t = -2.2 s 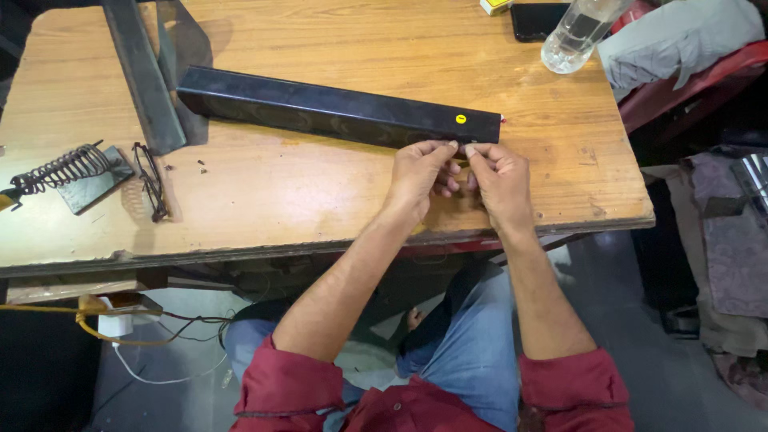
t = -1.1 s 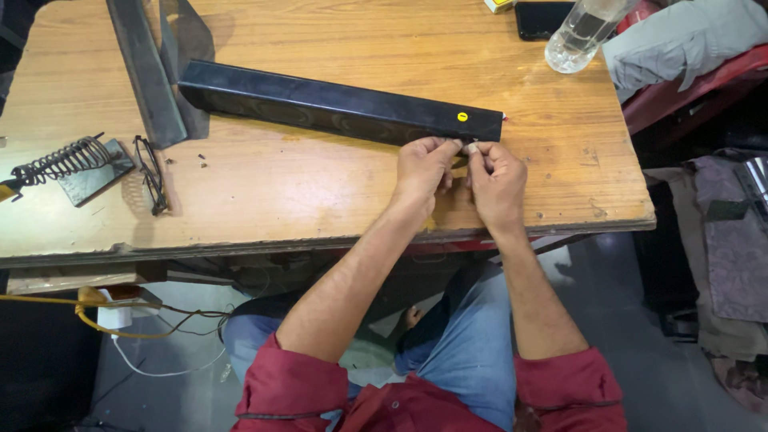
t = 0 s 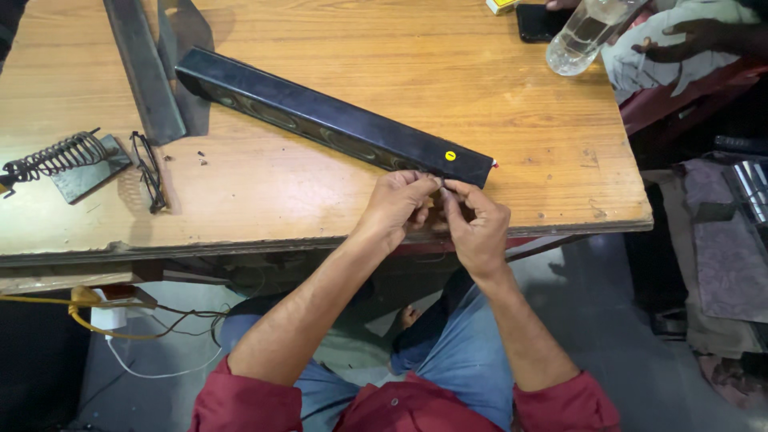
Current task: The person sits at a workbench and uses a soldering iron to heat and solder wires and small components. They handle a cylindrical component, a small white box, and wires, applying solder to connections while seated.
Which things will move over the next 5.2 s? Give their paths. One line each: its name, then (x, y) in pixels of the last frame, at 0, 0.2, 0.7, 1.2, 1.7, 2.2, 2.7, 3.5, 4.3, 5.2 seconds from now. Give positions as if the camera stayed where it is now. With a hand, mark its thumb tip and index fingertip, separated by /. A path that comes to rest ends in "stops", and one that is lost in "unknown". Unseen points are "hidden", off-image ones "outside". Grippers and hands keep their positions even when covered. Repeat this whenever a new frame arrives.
short thin wire: (440, 181) (443, 181) (445, 179) (449, 178) (444, 177) (445, 175) (446, 174) (457, 177) stops
left hand: (436, 177)/(431, 188) (436, 177)/(433, 188) (433, 174)/(426, 188) (441, 173)/(438, 188) (438, 171)/(437, 185) (440, 170)/(435, 187) (438, 167)/(439, 182) (448, 167)/(449, 175) stops
right hand: (447, 192)/(444, 182) (448, 190)/(444, 182) (449, 188)/(445, 184) (454, 187)/(448, 186) (453, 189)/(446, 183) (451, 183)/(446, 185) (453, 182)/(447, 183) (460, 187)/(453, 187) stops

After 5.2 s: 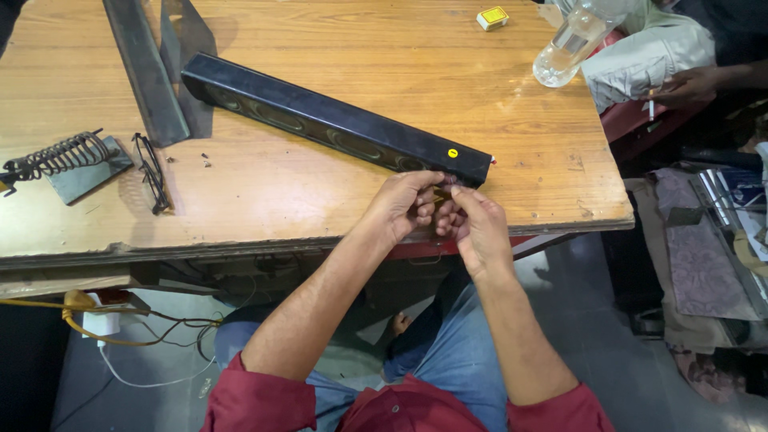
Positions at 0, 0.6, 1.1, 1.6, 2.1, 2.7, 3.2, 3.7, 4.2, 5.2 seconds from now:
short thin wire: (450, 182) (450, 182) (457, 182) (453, 185) (452, 183) (447, 165) (445, 163) (446, 162) (449, 162) hidden
left hand: (438, 173)/(443, 180) (438, 174)/(444, 181) (440, 179)/(446, 182) (446, 188)/(449, 184) (447, 181)/(450, 183) (439, 163)/(446, 167) (441, 157)/(448, 163) (441, 157)/(449, 162) (441, 157)/(448, 163) (438, 169)/(443, 165)
right hand: (457, 191)/(450, 193) (452, 193)/(446, 196) (480, 193)/(484, 168) (471, 187)/(466, 166) (470, 186)/(465, 164) (472, 168)/(466, 148) (452, 176)/(454, 161) (454, 166)/(456, 157) (458, 167)/(460, 159) (479, 163)/(473, 157)

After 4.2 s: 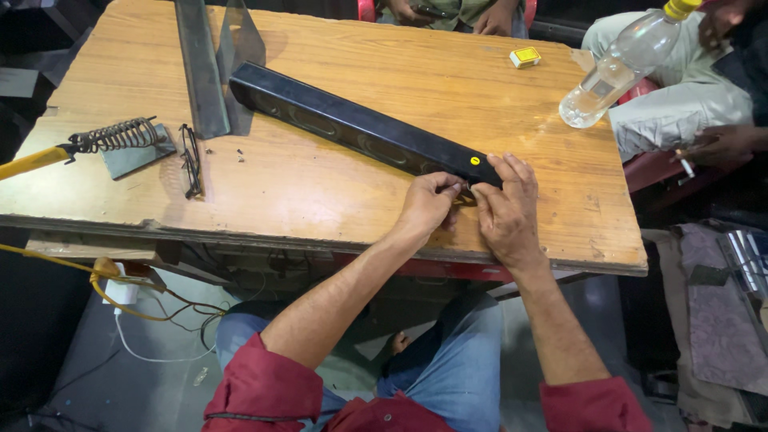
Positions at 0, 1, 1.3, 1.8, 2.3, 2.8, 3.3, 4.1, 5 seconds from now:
left hand: (461, 182)/(467, 188) (456, 193)/(462, 190) (430, 204)/(433, 196) (453, 180)/(457, 152) (460, 179)/(468, 156) (463, 173)/(471, 157) (470, 163)/(470, 157) (471, 165)/(471, 159) (444, 183)/(471, 167)
right hand: (475, 193)/(478, 186) (496, 193)/(491, 185) (503, 179)/(500, 174) (476, 166)/(483, 158) (478, 165)/(481, 159) (487, 166)/(483, 159) (496, 170)/(487, 158) (498, 179)/(482, 162) (501, 196)/(482, 169)

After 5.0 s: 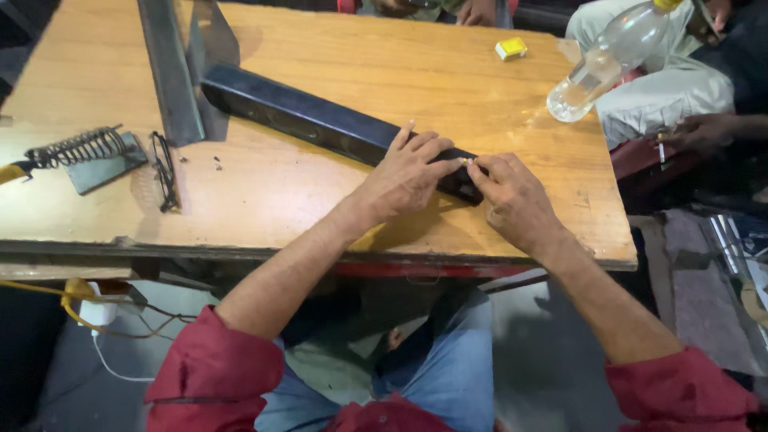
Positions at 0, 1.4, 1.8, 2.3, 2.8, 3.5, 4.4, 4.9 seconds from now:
long black soundbar: (341, 131) hidden hidden hidden hidden (354, 143) stops
small circuit module: hidden outside outside (269, 430) (265, 409) (268, 340) (520, 183) hidden
left hand: (432, 180)/(459, 164) outside outside (286, 429)/(271, 418) (282, 396)/(271, 401) (290, 339)/(276, 306) (420, 204)/(415, 176) (399, 199)/(396, 176)
right hand: (491, 193)/(470, 165) (236, 337)/(212, 341) (266, 355)/(247, 356) outside (257, 402)/(248, 387) (319, 341)/(289, 295) (499, 195)/(529, 184) (385, 203)/(392, 185)

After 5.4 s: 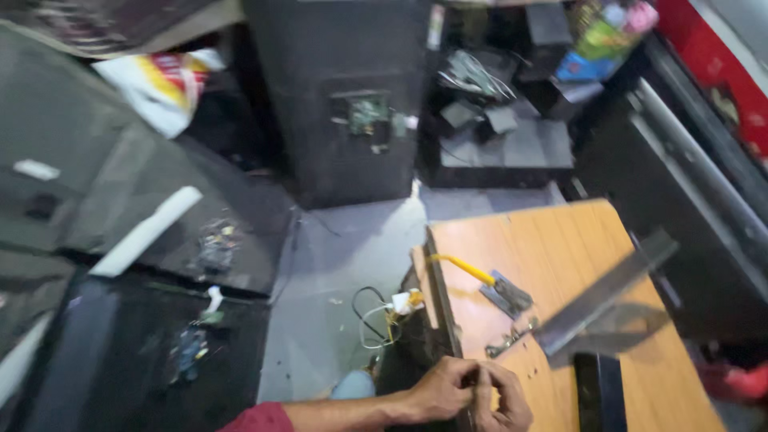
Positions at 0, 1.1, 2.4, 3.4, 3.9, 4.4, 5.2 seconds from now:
left hand: (485, 386)/(491, 379) (283, 251)/(289, 253) (203, 39)/(202, 42) (163, 16)/(167, 29) (162, 26)/(167, 41) stops
right hand: (485, 376)/(485, 369) (340, 236)/(342, 236) (235, 29)/(237, 28) (256, 68)/(253, 41) outside outside outside

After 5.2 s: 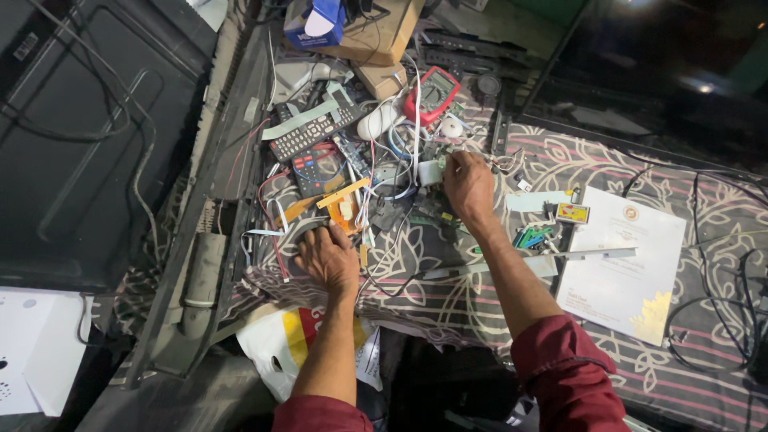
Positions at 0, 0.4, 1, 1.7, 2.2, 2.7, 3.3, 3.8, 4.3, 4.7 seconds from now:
small round grey tin: (488, 86) (488, 86) (488, 86) (488, 86) (488, 86) (490, 87) (482, 96) (463, 144) (408, 316) (396, 387)
left hand: (333, 222)/(330, 235) (335, 224)/(332, 237) (336, 227)/(334, 240) (336, 227)/(332, 238) (336, 227)/(333, 239) (340, 227)/(337, 239) (340, 226)/(336, 237) (337, 216)/(334, 224) (396, 253)/(409, 240) (395, 290)/(414, 299)
right hand: (450, 160)/(452, 161) (471, 142)/(468, 142) (486, 104)/(491, 104) (492, 110)/(491, 108) (481, 102)/(497, 103) (502, 87)/(505, 93) (501, 87)/(505, 87) (488, 128)/(491, 125) (434, 268)/(437, 273) (436, 313)/(437, 313)

